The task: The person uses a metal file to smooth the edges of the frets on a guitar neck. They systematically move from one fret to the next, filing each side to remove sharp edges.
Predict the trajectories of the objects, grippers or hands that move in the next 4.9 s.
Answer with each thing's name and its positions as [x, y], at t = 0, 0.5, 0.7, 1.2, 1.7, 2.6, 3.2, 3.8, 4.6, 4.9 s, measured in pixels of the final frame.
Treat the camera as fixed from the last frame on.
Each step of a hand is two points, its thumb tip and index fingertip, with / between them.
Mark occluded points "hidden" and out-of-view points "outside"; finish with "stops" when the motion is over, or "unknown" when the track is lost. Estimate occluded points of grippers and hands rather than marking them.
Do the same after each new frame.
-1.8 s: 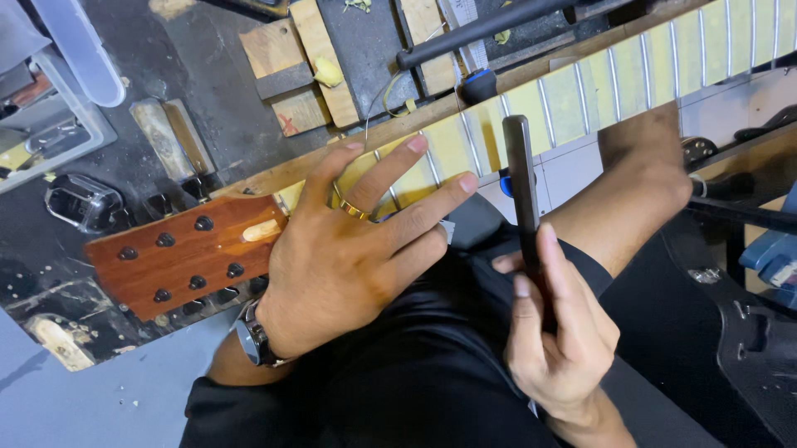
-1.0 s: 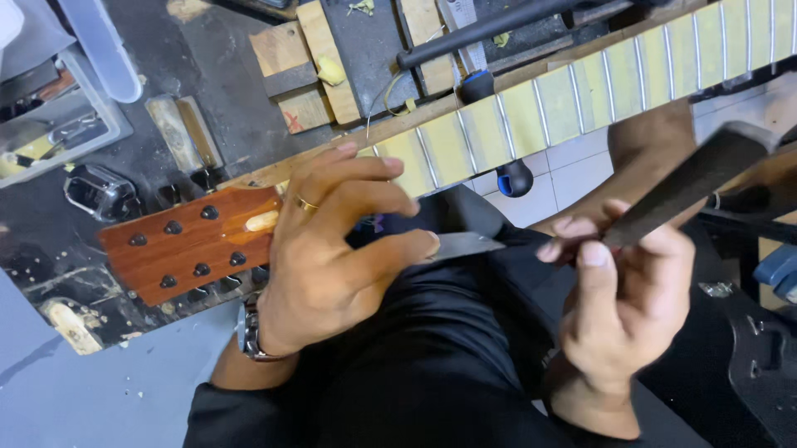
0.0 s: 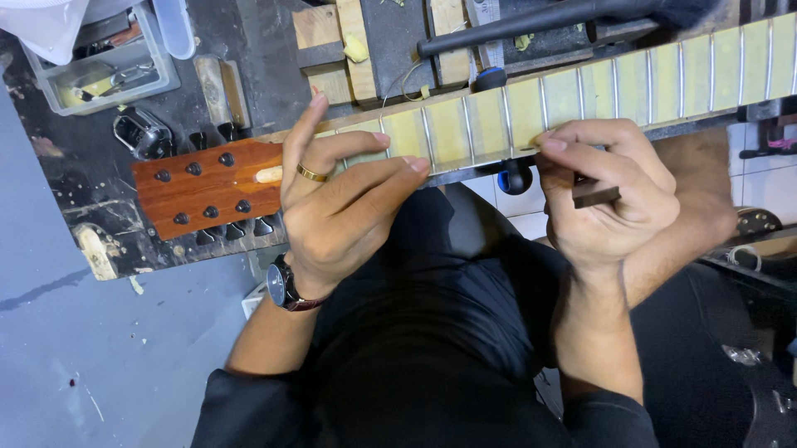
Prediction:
metal file with red handle: [593, 193] [579, 204] [576, 204] [629, 188] [617, 204] [590, 151] [581, 145] [578, 121] [558, 102] [551, 93]
flat metal fret rocker: [479, 163] [480, 165] [480, 164] [515, 155] [521, 156] [512, 123] [511, 125] [516, 118] [506, 103] [505, 93]
left hand: [425, 164]/[422, 169] [423, 163]/[422, 174] [423, 165]/[420, 173] [456, 158]/[458, 164] [469, 159]/[462, 167] [444, 127]/[462, 126] [457, 126]/[459, 132] [438, 120]/[462, 122] [446, 112]/[458, 112] [451, 107]/[456, 104]
right hand: [545, 141]/[548, 148] [544, 142]/[545, 152] [536, 144]/[545, 149] [590, 139]/[587, 140] [577, 147]/[583, 146] [609, 138]/[587, 105] [600, 118]/[585, 109] [591, 110]/[584, 103] [579, 92]/[581, 86] [604, 100]/[583, 69]

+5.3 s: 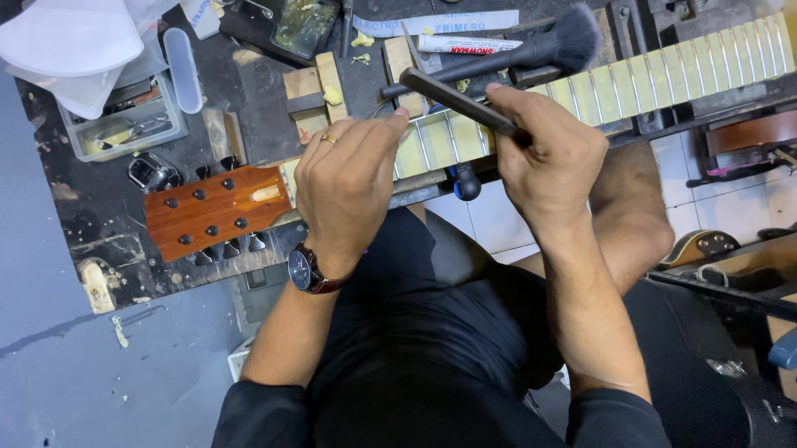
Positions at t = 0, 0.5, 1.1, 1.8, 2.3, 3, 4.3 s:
metal file with red handle: [473, 109] [471, 105] [471, 104] [469, 106] [469, 110] [472, 115] [477, 136]

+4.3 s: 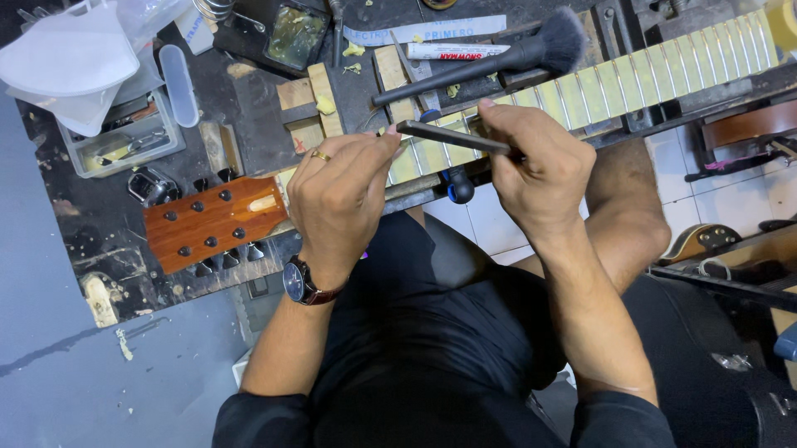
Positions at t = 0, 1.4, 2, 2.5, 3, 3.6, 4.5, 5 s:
metal file with red handle: [466, 141] [482, 164] [483, 172] [537, 170] [474, 195] [454, 160] [453, 149] [454, 156]
flat metal fret rocker: [436, 124] [447, 147] [449, 151] [447, 187] [441, 193] [433, 200] [435, 196] [434, 209]
left hand: [391, 144]/[398, 142] [396, 162]/[407, 155] [400, 167]/[410, 159] [405, 175]/[408, 182] [406, 189]/[403, 208] [411, 178]/[407, 197] [408, 172]/[406, 192] [392, 182]/[406, 202]
right hand: [492, 115]/[474, 112] [506, 135]/[484, 131] [503, 139]/[485, 139] [493, 195]/[505, 161] [489, 250]/[495, 205] [466, 227]/[467, 177] [467, 215]/[466, 162] [464, 226]/[466, 176]

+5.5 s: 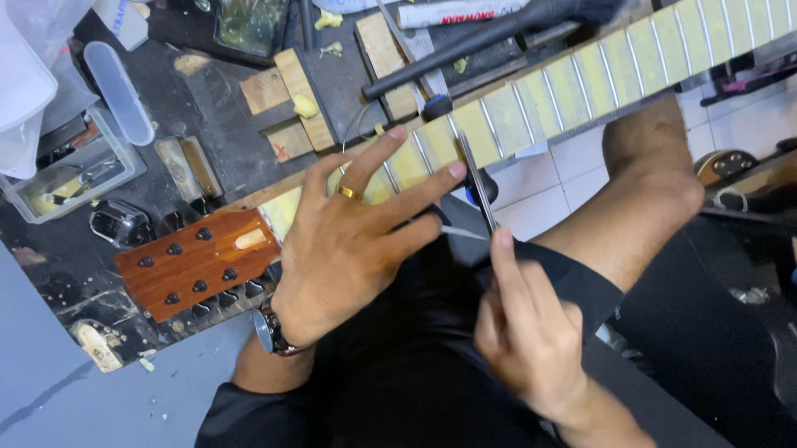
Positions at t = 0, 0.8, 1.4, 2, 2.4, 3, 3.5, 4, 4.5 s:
metal file with red handle: [488, 218] [567, 139] [532, 167] [523, 173] [532, 177] [537, 185] [543, 185] [547, 188] [548, 192]
flat metal fret rocker: [461, 233] [473, 163] [463, 165] [467, 162] [472, 170] [476, 174] [476, 177] stops
left hand: [402, 210]/[427, 227] [420, 179]/[424, 178] [401, 184]/[422, 179] [404, 186]/[425, 181] [407, 188]/[429, 189] [409, 193]/[430, 193] [407, 196]/[432, 195] [410, 201]/[433, 197] [413, 199]/[433, 198]
right hand: [509, 281]/[501, 235] [527, 142]/[528, 138] [552, 148]/[525, 138] [542, 139]/[525, 138] [555, 147]/[529, 142] [550, 146]/[531, 146] [545, 151]/[531, 148] [539, 152]/[532, 149] [554, 170]/[533, 148]

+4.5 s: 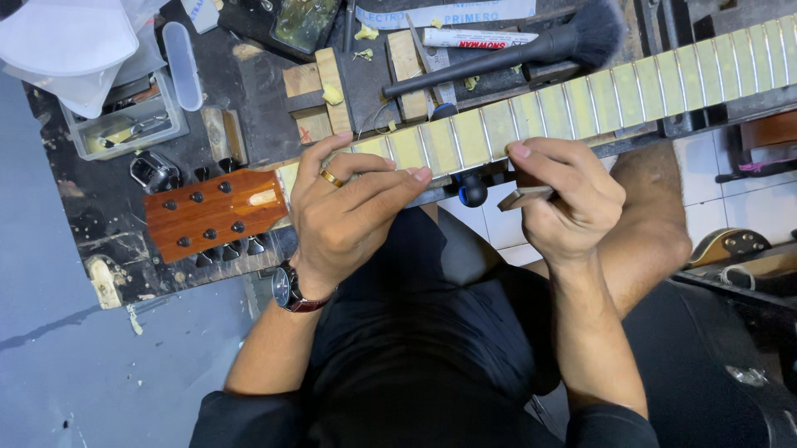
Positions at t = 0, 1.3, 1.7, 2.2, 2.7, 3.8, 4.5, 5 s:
metal file with red handle: [529, 195] [531, 200] [532, 196] [531, 183] [525, 180] [476, 97] [477, 105] [538, 72]
flat metal fret rocker: [470, 171] [468, 170] [469, 164] [467, 158] [467, 158] [448, 116] [448, 116] [490, 98]
left hand: [407, 175]/[424, 174] [404, 172]/[424, 173] [406, 165]/[424, 168] [407, 162]/[422, 163] [408, 164]/[422, 164] [386, 136]/[409, 120] [381, 134]/[409, 124] [431, 120]/[444, 105]
right hand: [538, 179]/[518, 152] [542, 186]/[518, 152] [542, 168]/[520, 146] [533, 163]/[516, 142] [531, 150]/[517, 144] [515, 121]/[495, 95] [501, 111]/[498, 97] [557, 103]/[539, 89]

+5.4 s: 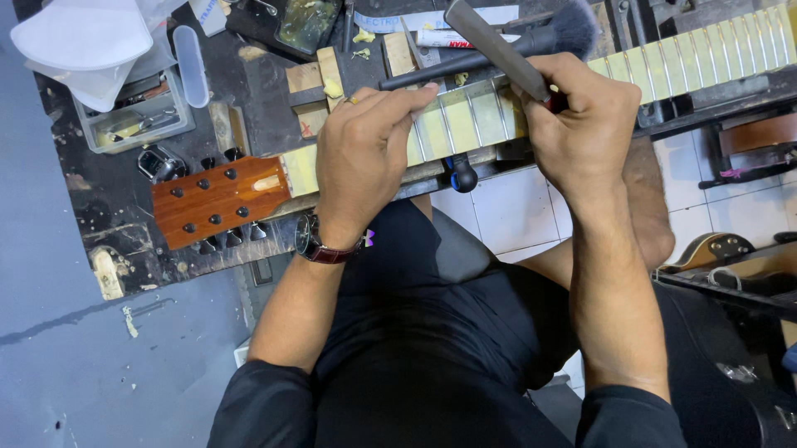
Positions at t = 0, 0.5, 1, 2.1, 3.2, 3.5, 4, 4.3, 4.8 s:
metal file with red handle: [508, 60] [502, 77] [508, 86] [512, 112] [522, 135] [524, 139] [525, 143] stops
flat metal fret rocker: [472, 87] [471, 91] [474, 98] [478, 119] [480, 136] [480, 141] stops
left hand: [412, 104]/[435, 92] [415, 106]/[435, 96] [416, 113]/[438, 106] [424, 125]/[443, 123] [418, 139]/[446, 141] [422, 141]/[448, 147] [427, 148]/[449, 148] [424, 145]/[449, 149] [436, 144]/[452, 139]
right hand: [530, 84]/[514, 74] [512, 77]/[515, 78] [526, 94]/[517, 79] [527, 106]/[520, 101] [553, 136]/[528, 116] [557, 144]/[530, 121] [558, 147]/[532, 124] stops

